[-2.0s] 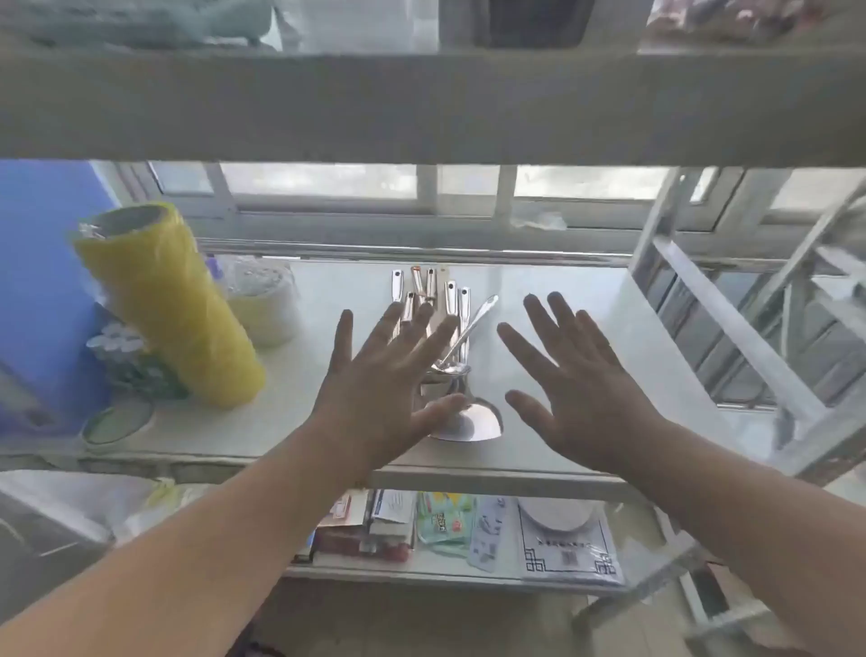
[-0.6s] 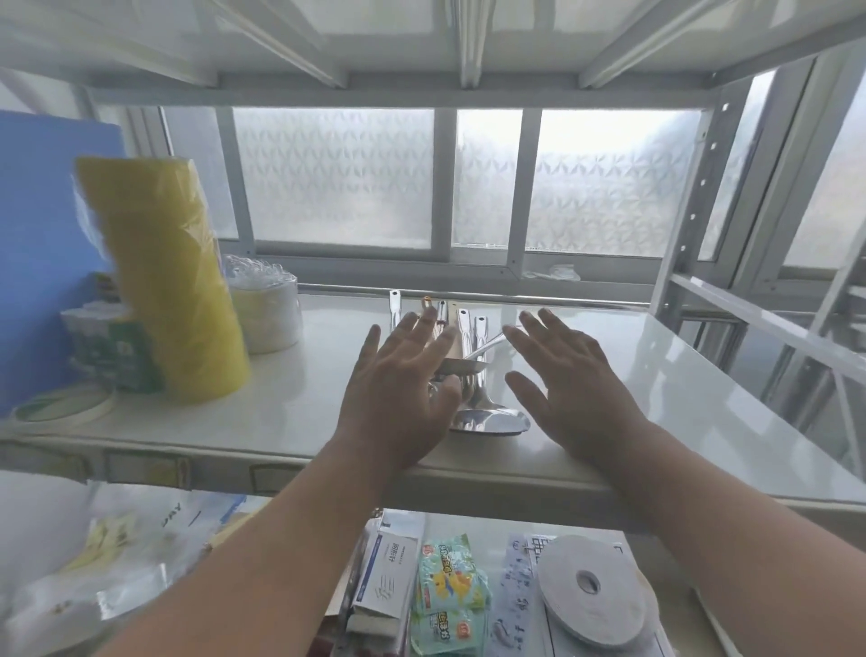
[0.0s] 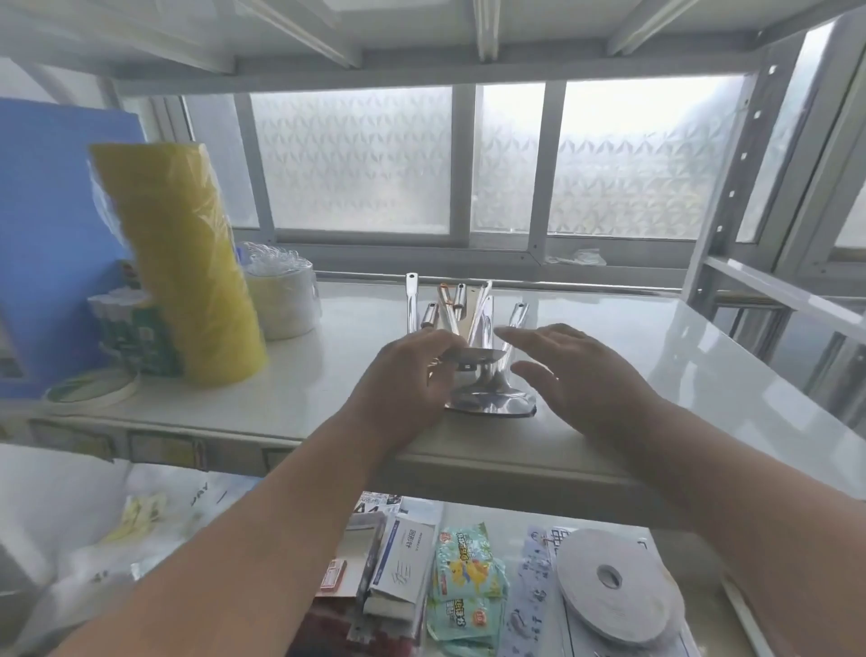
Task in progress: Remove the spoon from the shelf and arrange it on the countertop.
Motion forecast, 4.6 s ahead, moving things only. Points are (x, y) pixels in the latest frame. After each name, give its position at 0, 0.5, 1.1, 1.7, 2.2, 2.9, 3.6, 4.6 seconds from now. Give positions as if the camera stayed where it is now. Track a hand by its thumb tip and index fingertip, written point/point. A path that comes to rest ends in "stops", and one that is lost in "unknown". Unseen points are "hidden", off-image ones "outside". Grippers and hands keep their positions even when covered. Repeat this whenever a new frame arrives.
steel ladle with orange handle: (457, 339) (461, 336) (513, 318) (620, 343) (721, 351) (743, 363) (758, 368) (764, 368)
wide shallow steel spoon: (411, 318) (416, 300) (419, 297) (417, 329) stops
left hand: (446, 362)/(466, 357) (453, 355)/(459, 348) (493, 327)/(493, 330) (523, 346)/(509, 346) (719, 375)/(724, 392) (749, 391)/(756, 406) (764, 387)/(771, 405) (746, 388)/(745, 357)
right hand: (516, 367)/(501, 328) (498, 354)/(489, 357) (575, 342)/(570, 346) (698, 371)/(683, 371) (801, 381)/(796, 379) (793, 388)/(811, 404) (804, 391)/(823, 408) (808, 397)/(815, 371)

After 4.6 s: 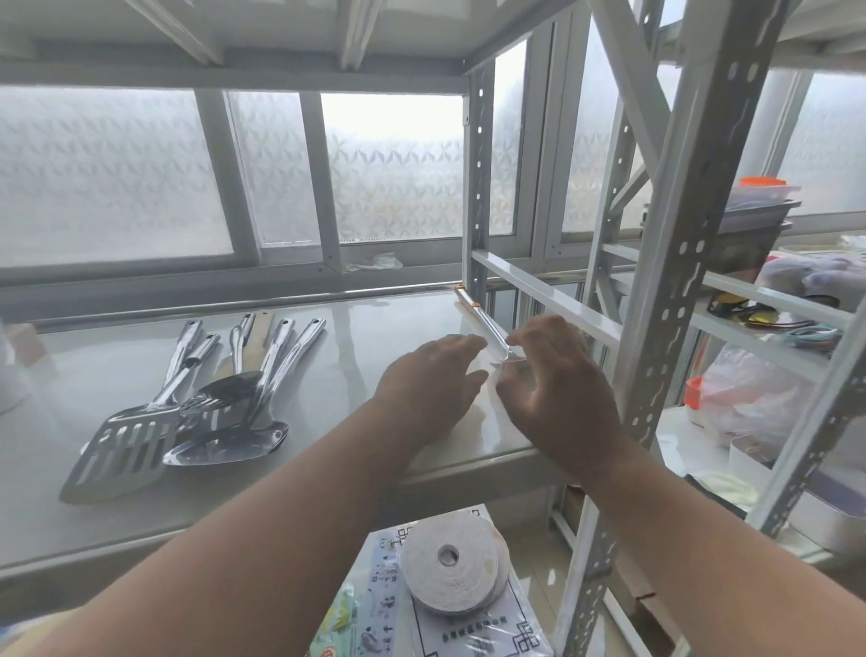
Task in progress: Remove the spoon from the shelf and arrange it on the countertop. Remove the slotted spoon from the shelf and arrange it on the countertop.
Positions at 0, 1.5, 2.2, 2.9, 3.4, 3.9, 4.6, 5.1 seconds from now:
small steel spoon: hidden (388, 342) (442, 338) (463, 336) stops
large steel serving spoon: (260, 404) (260, 404) (260, 404) (260, 404) (260, 404) (260, 404) (124, 395) (111, 414)
left hand: (481, 367)/(482, 339) (382, 356)/(382, 368) (429, 358)/(436, 373) (449, 350)/(454, 362) (413, 348)/(411, 325) (232, 410)/(227, 379) (116, 415)/(132, 421) (112, 458)/(133, 448)
right hand: (512, 367)/(513, 345) (408, 355)/(397, 366) (463, 379)/(444, 367) (462, 386)/(458, 378) (458, 387)/(442, 365) (245, 410)/(264, 376) (134, 416)/(130, 413) (126, 469)/(117, 446)

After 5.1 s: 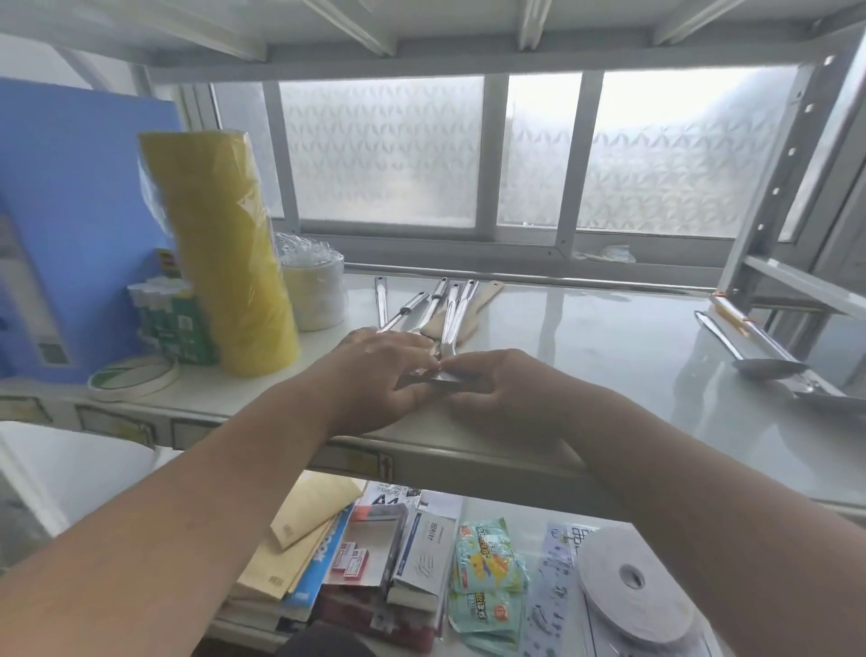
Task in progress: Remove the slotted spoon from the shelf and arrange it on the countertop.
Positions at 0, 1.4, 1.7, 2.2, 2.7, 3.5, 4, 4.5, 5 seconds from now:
large steel serving spoon: (448, 347) (668, 342) (675, 347) (674, 357) (685, 361) (693, 365) (695, 365) (690, 359) (690, 359)
left hand: (436, 381)/(437, 378) (651, 359)/(675, 356) (667, 371)/(668, 375) (674, 385)/(675, 388) (674, 385)/(683, 383) (681, 389)/(695, 385) (681, 390)/(697, 385) (675, 399)/(682, 354) (489, 378)/(482, 349)
right hand: (450, 393)/(434, 373) (732, 380)/(688, 364) (739, 392)/(705, 378) (735, 401)/(709, 390) (731, 403)/(713, 392) (739, 407)/(721, 397) (744, 407)/(726, 397) (713, 412)/(706, 380) (488, 400)/(481, 343)

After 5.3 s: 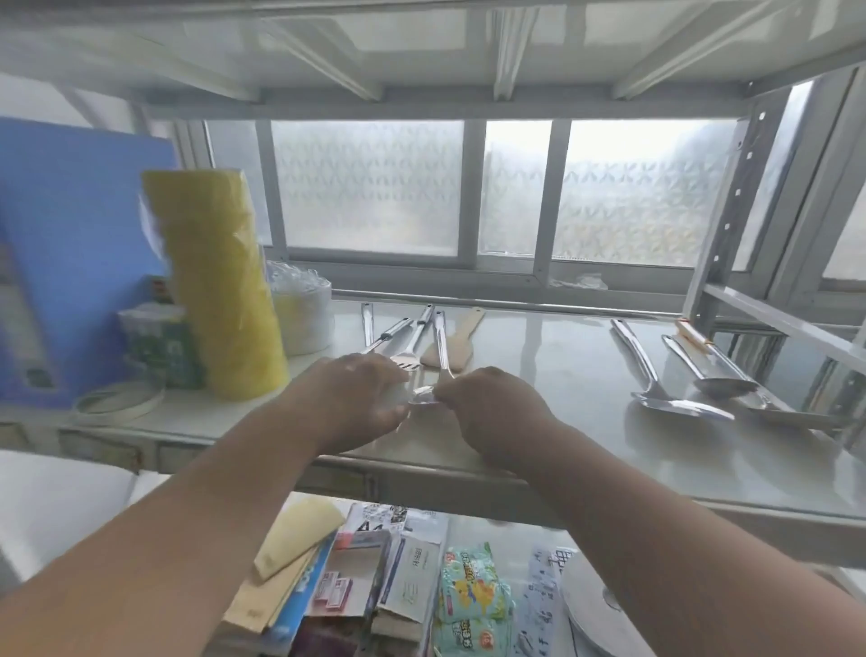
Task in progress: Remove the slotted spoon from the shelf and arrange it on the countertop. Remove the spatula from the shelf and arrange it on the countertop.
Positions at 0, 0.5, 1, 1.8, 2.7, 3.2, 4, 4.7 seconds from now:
steel slotted spoon: (444, 368) (554, 367) (599, 376) stops
wide shallow steel spoon: (368, 341) (368, 341) (368, 341) (368, 341) (368, 341) (390, 360) (401, 367) (403, 367)
small steel slotted spatula: (410, 348) (410, 348) (410, 348) (410, 348) (410, 348) (438, 345) (449, 335) (452, 335)
large steel slotted turner: (368, 351) (368, 351) (368, 351) (368, 351) (374, 348) (390, 351) (420, 350) (425, 351)
left hand: (412, 404)/(403, 392) (544, 387)/(531, 405) (585, 399)/(586, 413) (575, 417)/(570, 404) (385, 394)/(415, 371) (419, 365)/(423, 360) (467, 357)/(433, 334) (456, 356)/(436, 342)
right hand: (466, 403)/(451, 414) (601, 411)/(563, 396) (637, 414)/(610, 410) (610, 420)/(600, 407) (407, 375)/(394, 380) (450, 406)/(439, 410) (439, 384)/(444, 387) (437, 386)/(433, 393)

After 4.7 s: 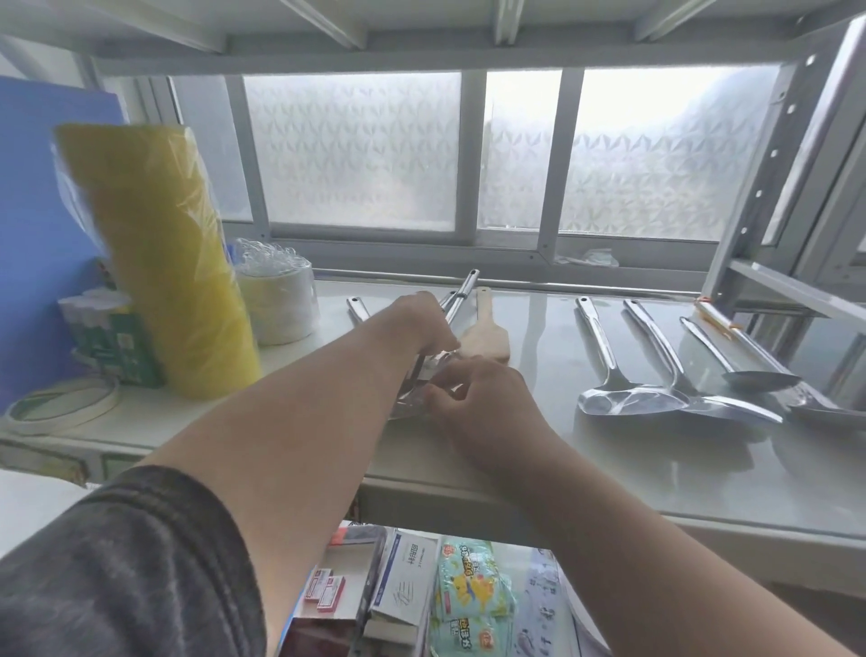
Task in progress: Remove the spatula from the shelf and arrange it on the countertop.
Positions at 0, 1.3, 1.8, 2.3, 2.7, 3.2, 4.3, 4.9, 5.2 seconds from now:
wide shallow steel spoon: (392, 359) (387, 366) (489, 338) (486, 364) (503, 366) (520, 367) (529, 363) (537, 364) (538, 366)
small steel slotted spatula: (448, 320) (349, 297) (367, 302) (406, 325) (414, 330) (454, 326) (454, 346) stops
large steel slotted turner: (418, 339) (322, 298) (343, 302) (384, 336) (393, 340) hidden (376, 343) stops
wooden spatula: (484, 329) (484, 329) (484, 329) (469, 331) (450, 331) stops
left hand: (453, 345)/(430, 329) (336, 298)/(350, 284) (354, 307)/(372, 296) (396, 328)/(408, 323) (396, 348)/(405, 342) (460, 345)/(451, 328) (523, 402)/(515, 396) (526, 405)/(531, 394) (528, 410)/(533, 398)
right hand: (429, 385)/(424, 393) (432, 404)/(390, 391) (529, 401)/(491, 378) (527, 413)/(482, 406) (536, 410)/(500, 396) (523, 430)/(510, 409) (554, 399)/(549, 416) (556, 406)/(562, 428) (558, 413)/(557, 415)

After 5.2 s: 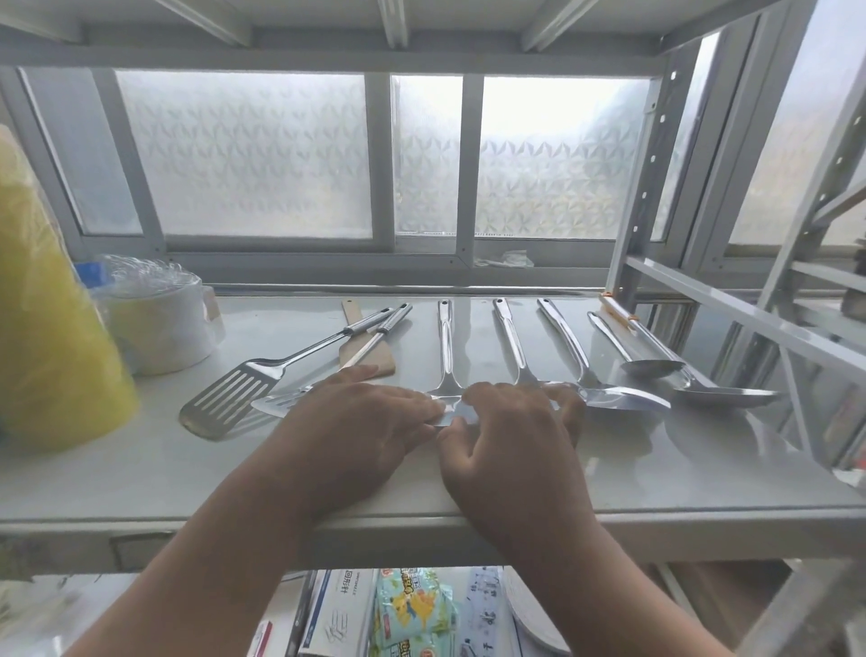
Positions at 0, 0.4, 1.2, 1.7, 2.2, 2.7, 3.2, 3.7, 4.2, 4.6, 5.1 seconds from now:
small steel slotted spatula: (348, 364) (348, 364) (348, 364) (321, 372) (229, 372) (280, 367) (359, 382) stops
large steel slotted turner: (279, 364) (279, 364) (279, 364) (279, 364) (279, 364) (279, 364) (279, 364) (279, 364) (279, 364) (204, 357) (264, 341)
left hand: (433, 422)/(444, 407) (435, 420)/(440, 406) (374, 409)/(376, 368) (302, 405)/(317, 379) (230, 390)/(210, 410) (283, 388)/(282, 397) (363, 414)/(353, 426) (349, 408)/(366, 404) (353, 402)/(364, 398) (212, 394)/(193, 381) (208, 350)/(213, 337)
right hand: (462, 422)/(463, 424) (454, 438)/(460, 450) (438, 445)/(427, 419) (365, 385)/(358, 393) (259, 396)/(262, 393) (311, 395)/(303, 411) (377, 421)/(388, 428) (364, 409)/(378, 417) (375, 406)/(386, 415) (365, 415)/(383, 407) (366, 421)/(381, 412)

